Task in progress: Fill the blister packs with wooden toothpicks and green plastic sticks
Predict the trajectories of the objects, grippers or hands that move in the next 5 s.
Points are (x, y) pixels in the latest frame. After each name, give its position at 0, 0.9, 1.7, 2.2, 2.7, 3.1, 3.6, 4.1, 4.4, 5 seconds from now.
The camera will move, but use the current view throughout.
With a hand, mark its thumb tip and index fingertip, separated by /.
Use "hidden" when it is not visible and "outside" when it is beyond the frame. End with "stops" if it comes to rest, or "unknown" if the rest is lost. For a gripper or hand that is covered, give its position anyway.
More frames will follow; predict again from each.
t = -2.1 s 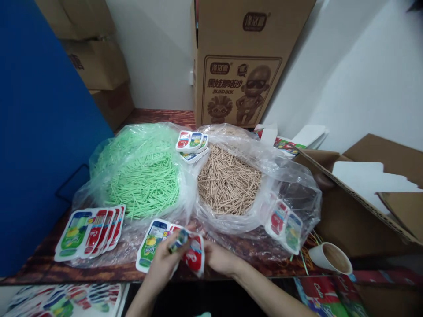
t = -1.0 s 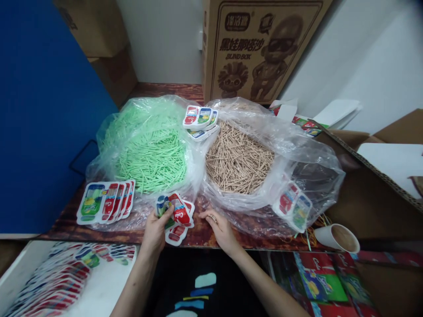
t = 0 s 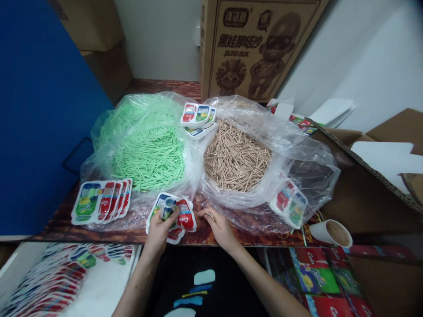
green and red soda-print pouch: (178, 213) hidden (190, 211) (141, 210) (94, 199) stops
bunch of wooden toothpicks: (211, 216) (208, 197) (200, 205) hidden hidden hidden hidden hidden hidden hidden
right hand: (205, 214)/(200, 218) (203, 195)/(202, 199) (203, 206)/(197, 204) (202, 205)/(197, 198) (187, 226)/(182, 230) (177, 183)/(171, 185) (181, 170)/(180, 172) (167, 168)/(175, 170) (173, 178)/(175, 173) (173, 164)/(173, 164)

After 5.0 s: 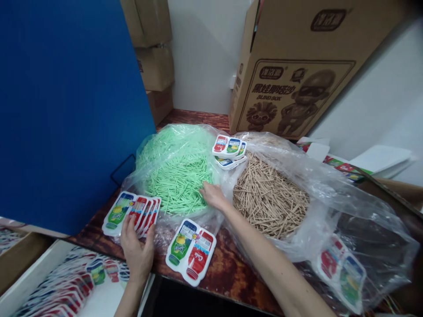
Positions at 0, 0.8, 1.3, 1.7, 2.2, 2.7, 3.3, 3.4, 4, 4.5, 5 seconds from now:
green and red soda-print pouch: (191, 252) (191, 252) (191, 252) (191, 252) (194, 252) (191, 250) (186, 245) (187, 246) (184, 245) stops
bunch of green plastic sticks: hidden (207, 175) (211, 190) (208, 225) (229, 250) (229, 255) (229, 254) (230, 254) (229, 254) (214, 205) (222, 216)
left hand: (151, 227)/(134, 215) (156, 224)/(148, 215) (188, 201)/(188, 196) (206, 196)/(210, 197) (184, 232)/(182, 229) (181, 233)/(176, 237) (175, 234)/(172, 236) (175, 233)/(173, 235) (170, 233)/(170, 234) stops
right hand: (201, 192)/(201, 192) (206, 173)/(209, 172) (201, 184)/(206, 186) (201, 220)/(203, 221) (224, 249)/(220, 253) (224, 253)/(217, 256) (224, 251)/(218, 255) (224, 251)/(218, 255) (223, 251)/(217, 254) (211, 210)/(209, 213) (214, 200)/(210, 204)

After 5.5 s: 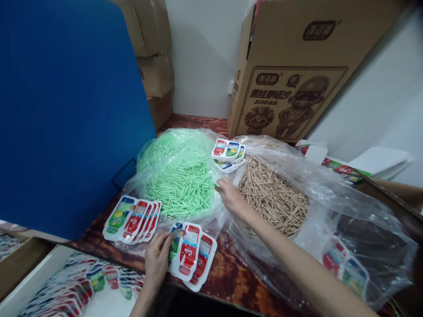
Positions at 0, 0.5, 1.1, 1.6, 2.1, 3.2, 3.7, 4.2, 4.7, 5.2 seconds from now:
green and red soda-print pouch: (182, 250) (185, 249) (211, 260) (233, 284) (246, 263) (239, 266) (240, 268) (221, 259) (226, 261) (220, 257)
bunch of green plastic sticks: (230, 229) (239, 240) (249, 241) (245, 234) (238, 235) hidden hidden hidden hidden hidden
left hand: (171, 236)/(173, 238) (173, 236)/(174, 238) (196, 238)/(199, 241) (223, 251)/(225, 257) (225, 240)/(228, 236) (237, 260)/(234, 260) (242, 265)/(233, 269) (225, 255)/(219, 256) (229, 256)/(223, 257) (224, 252)/(218, 252)
right hand: (216, 190)/(214, 193) (231, 239)/(228, 237) (244, 237)/(239, 237) (243, 223)/(240, 225) (245, 245)/(237, 225) (242, 249)/(251, 267) (241, 248)/(251, 266) (300, 226)/(291, 224) (285, 234)/(276, 220) (280, 203)/(280, 206)

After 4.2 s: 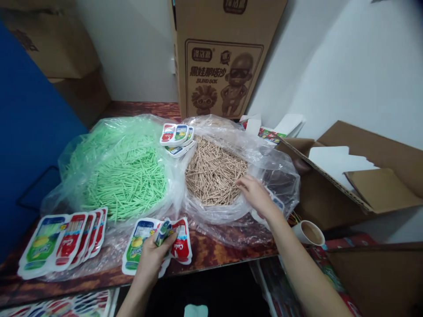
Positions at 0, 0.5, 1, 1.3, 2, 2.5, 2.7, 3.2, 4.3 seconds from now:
green and red soda-print pouch: (172, 240) (178, 240) (172, 239) (171, 238) (172, 243) (171, 238) (168, 235) (189, 238) (153, 235)
bunch of wooden toothpicks: hidden hidden hidden (226, 160) (223, 165) (229, 166) (229, 176) hidden (197, 237)
left hand: (179, 235)/(175, 238) (183, 234)/(180, 237) (178, 232)/(176, 234) (176, 232)/(174, 232) (179, 236)/(177, 234) (177, 231)/(174, 229) (175, 226)/(172, 224) (192, 231)/(192, 228) (157, 231)/(154, 225)
right hand: (240, 187)/(234, 187) (233, 197)/(226, 188) (226, 173)/(226, 176) (223, 155)/(226, 159) (220, 164)/(220, 162) (223, 162)/(225, 162) (223, 172)/(223, 171) (180, 236)/(180, 240) (191, 237)/(187, 242)

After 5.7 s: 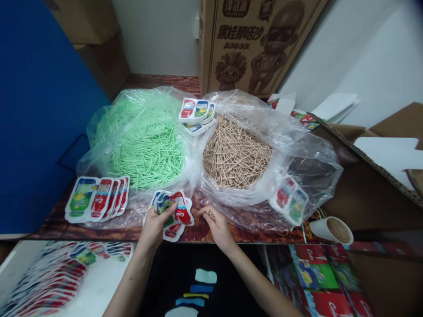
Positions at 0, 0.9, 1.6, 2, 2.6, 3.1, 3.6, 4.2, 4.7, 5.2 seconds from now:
green and red soda-print pouch: (174, 207) (177, 211) (203, 213) (203, 214) (196, 208) (176, 210) (88, 198) stops
green and red soda-print pouch: (169, 224) (169, 224) (169, 224) (169, 224) (169, 224) (169, 224) (169, 224) (169, 224) (161, 213) (158, 210)
bunch of wooden toothpicks: (210, 215) (246, 182) (231, 180) (217, 187) (206, 196) hidden hidden hidden hidden hidden
left hand: (177, 205)/(174, 203) (182, 209)/(178, 208) (207, 214)/(204, 216) (206, 214)/(204, 214) (197, 208)/(196, 208) (179, 208)/(177, 209) (87, 191)/(84, 190) (115, 201)/(119, 202) (152, 205)/(152, 210) (151, 203)/(155, 205)
right hand: (205, 213)/(200, 217) (244, 184)/(244, 188) (230, 174)/(229, 175) (217, 178)/(216, 181) (214, 195)/(209, 184) (194, 207)/(186, 201) (197, 208)/(195, 211) (174, 190)/(172, 194) (163, 160)/(159, 165) (138, 161)/(138, 164)

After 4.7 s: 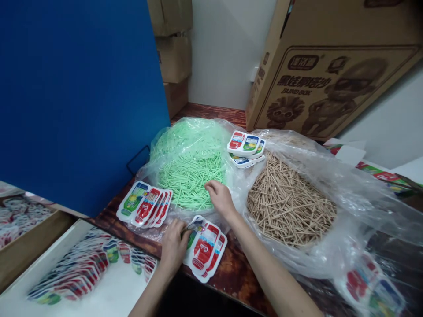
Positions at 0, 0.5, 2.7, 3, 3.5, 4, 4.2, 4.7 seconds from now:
green and red soda-print pouch: (200, 244) (198, 240) (222, 236) (213, 222) (218, 272) (219, 254) (208, 248) (208, 246)
bunch of green plastic sticks: hidden hidden (230, 264) (247, 238) (247, 257) (240, 255) (242, 259) (244, 259)
left hand: (188, 229)/(187, 235) (188, 226)/(190, 230) (232, 226)/(229, 232) (219, 226)/(220, 224) (224, 249)/(227, 245) (224, 245)/(223, 244) (208, 232)/(202, 231) (209, 232)/(202, 229)
right hand: (209, 187)/(204, 190) (186, 180)/(184, 182) (224, 254)/(222, 259) (238, 240)/(236, 243) (242, 256)/(235, 257) (236, 254)/(229, 255) (238, 257)/(231, 257) (240, 258)/(233, 259)

